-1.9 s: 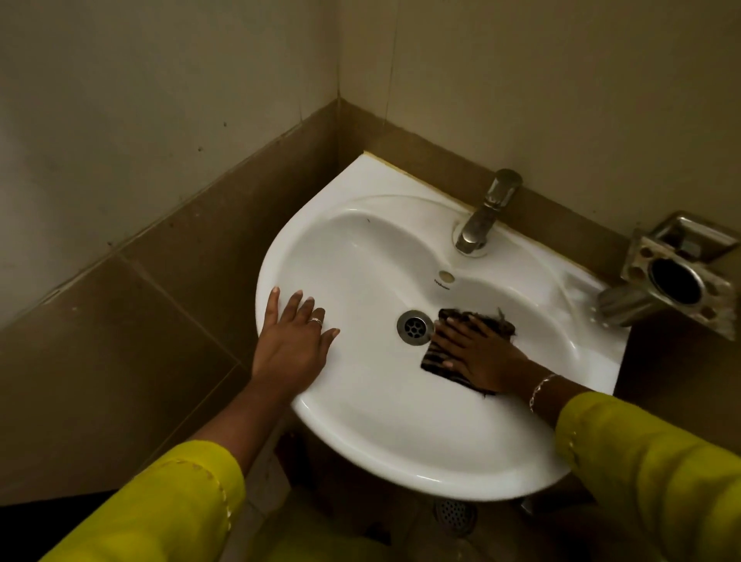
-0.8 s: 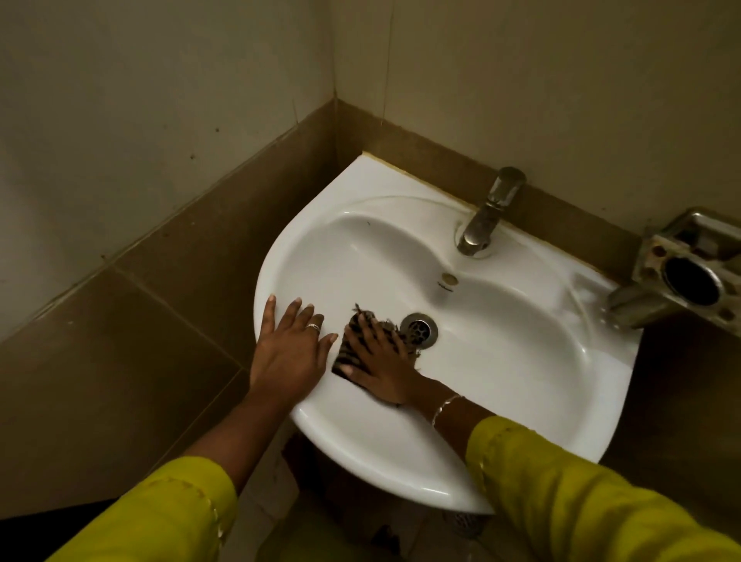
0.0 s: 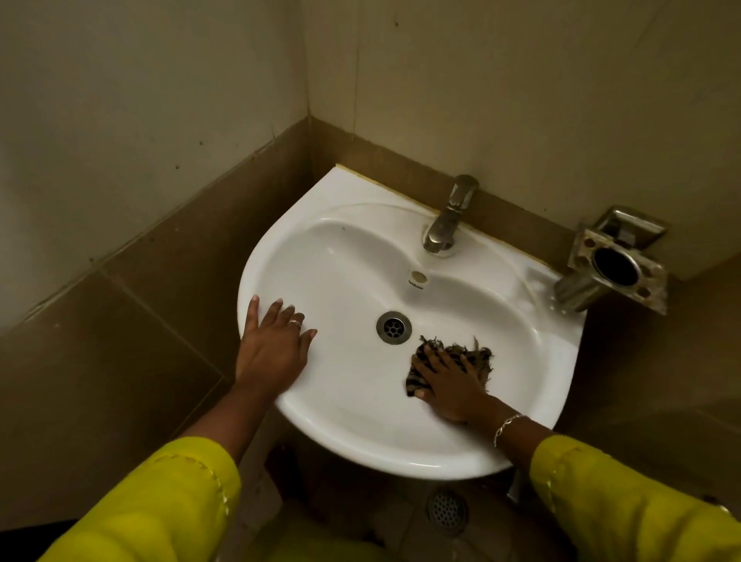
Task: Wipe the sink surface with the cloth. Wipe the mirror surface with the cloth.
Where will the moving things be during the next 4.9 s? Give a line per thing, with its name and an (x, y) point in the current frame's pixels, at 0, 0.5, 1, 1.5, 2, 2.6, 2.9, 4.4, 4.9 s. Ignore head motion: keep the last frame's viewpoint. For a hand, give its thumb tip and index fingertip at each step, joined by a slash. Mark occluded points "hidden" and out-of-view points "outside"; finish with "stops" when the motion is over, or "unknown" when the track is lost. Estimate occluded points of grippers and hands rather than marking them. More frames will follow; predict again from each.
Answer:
black and tan checked cloth: (449, 371) (370, 393) (342, 263) outside hidden hidden hidden hidden hidden
left hand: (308, 331)/(291, 331) (314, 330)/(294, 333) (348, 241)/(339, 200) outside unknown
right hand: (413, 386)/(413, 351) (362, 373)/(356, 381) (331, 244)/(317, 232) outside unknown

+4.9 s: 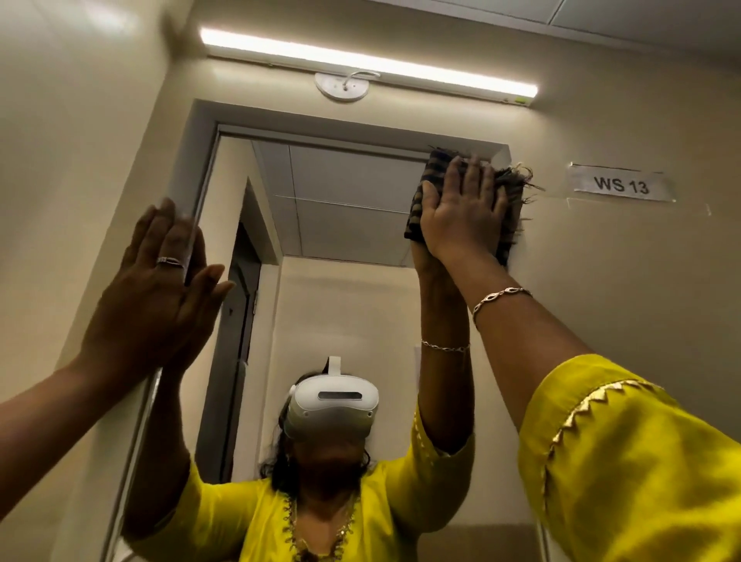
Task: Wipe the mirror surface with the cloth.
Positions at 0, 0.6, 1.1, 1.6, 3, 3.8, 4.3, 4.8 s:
black and tan checked cloth: (465, 206) (322, 189) (262, 181) (389, 197) (260, 182) (384, 195) (479, 209) (310, 224)
right hand: (430, 181)/(458, 152) (276, 163)/(311, 128) (210, 161)/(234, 120) (347, 183)/(360, 141) (209, 161)/(235, 121) (345, 179)/(360, 141) (446, 189)/(467, 156) (263, 202)/(298, 160)

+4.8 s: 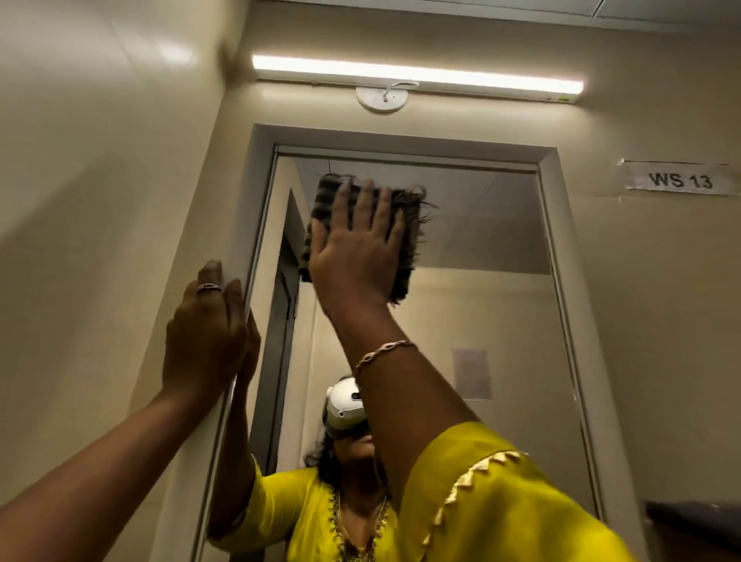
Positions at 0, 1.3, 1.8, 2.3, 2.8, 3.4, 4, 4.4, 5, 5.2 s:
black and tan checked cloth: (362, 236) (526, 266) (473, 281) (314, 294) (321, 299) (489, 317) (523, 330) (400, 351) (297, 346) (314, 352)
left hand: (236, 279)/(223, 258) (237, 272)/(245, 268) (225, 280)/(228, 314) (226, 315)/(223, 326) (226, 328)/(219, 339) (227, 331)/(223, 344) (216, 353)/(215, 360) (220, 353)/(211, 349) (217, 354)/(219, 344) (216, 348)/(218, 348)
right hand: (320, 217)/(350, 176) (488, 256)/(499, 211) (433, 264)/(462, 224) (264, 278)/(299, 232) (272, 290)/(295, 240) (446, 305)/(462, 259) (477, 312)/(502, 269) (351, 331)/(387, 288) (243, 339)/(279, 289) (265, 348)/(291, 294)

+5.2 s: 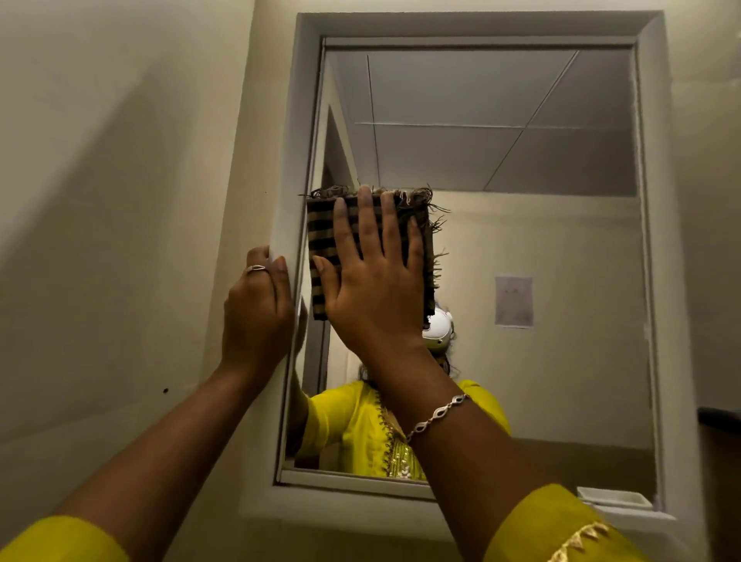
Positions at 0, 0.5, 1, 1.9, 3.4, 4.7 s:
black and tan checked cloth: (370, 257) (504, 274) (614, 283) (373, 309) (617, 356) (343, 369)
left hand: (280, 252)/(281, 254) (278, 260)/(277, 264) (279, 322)/(269, 323) (282, 341)/(264, 326) (277, 342)/(264, 336) (261, 381)/(270, 385)
right hand: (325, 251)/(346, 200) (456, 265)/(479, 211) (567, 269)/(592, 218) (321, 297)/(353, 246) (565, 341)/(583, 285) (293, 370)/(317, 311)

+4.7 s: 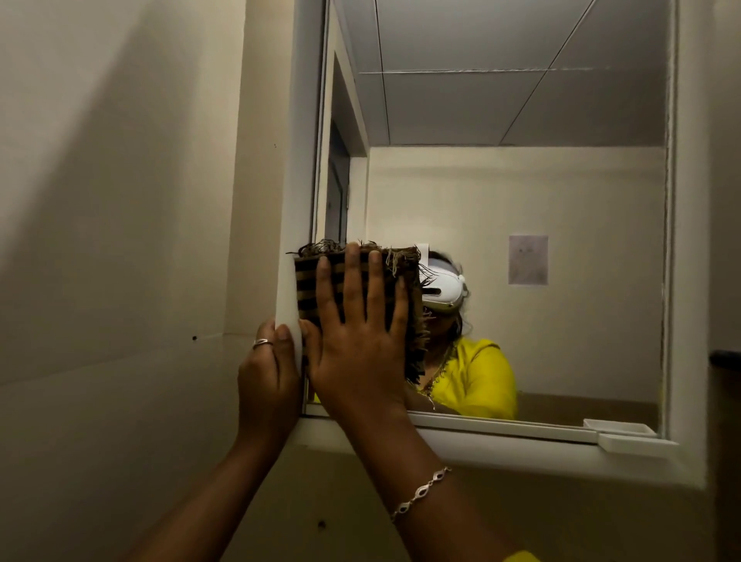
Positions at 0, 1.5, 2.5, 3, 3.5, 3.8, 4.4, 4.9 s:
black and tan checked cloth: (360, 313) (619, 346) (354, 359) (381, 354) (520, 362) (560, 363) (614, 354) (649, 358)
left hand: (283, 323)/(291, 330) (280, 334)/(290, 360) (260, 338)/(292, 376) (266, 339)/(289, 383) (264, 342)/(288, 388) (266, 341)/(288, 389) (273, 340)/(287, 386) (274, 340)/(287, 383)
right hand: (312, 313)/(333, 258) (559, 324)/(593, 272) (307, 360)/(326, 303) (342, 383)/(333, 324) (497, 401)/(453, 362) (535, 401)/(489, 366) (576, 382)/(542, 337) (629, 396)/(576, 362)

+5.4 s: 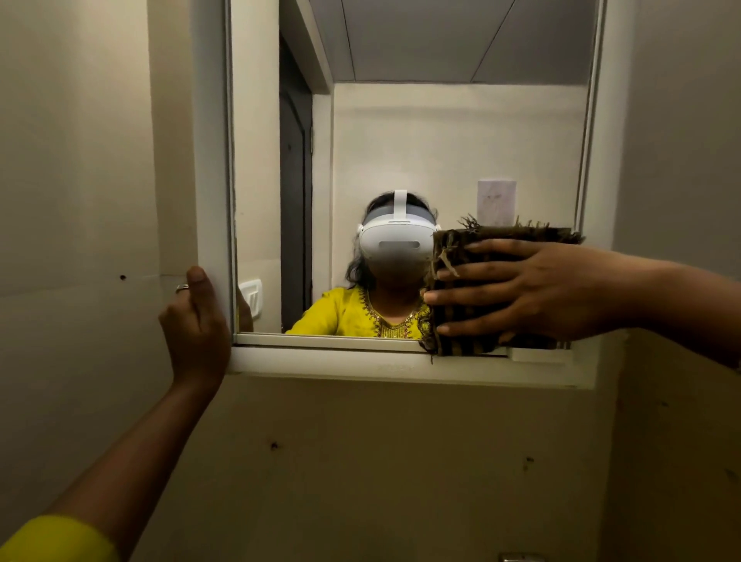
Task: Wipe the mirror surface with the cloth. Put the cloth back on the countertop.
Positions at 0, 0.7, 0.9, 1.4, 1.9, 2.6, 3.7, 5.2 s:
black and tan checked cloth: (501, 291) (313, 292) (293, 302) (296, 314) (275, 327) (264, 436) outside outside
left hand: (193, 274)/(219, 316) (181, 274)/(210, 310) (176, 275)/(226, 297) (199, 299)/(235, 313) (208, 328)/(225, 284) (260, 401)/(263, 364) outside/(708, 345) outside
right hand: (489, 323)/(432, 313) (281, 342)/(253, 294) (260, 373)/(230, 300) (266, 361)/(232, 324) (248, 362)/(228, 328) (263, 385)/(257, 376) outside outside

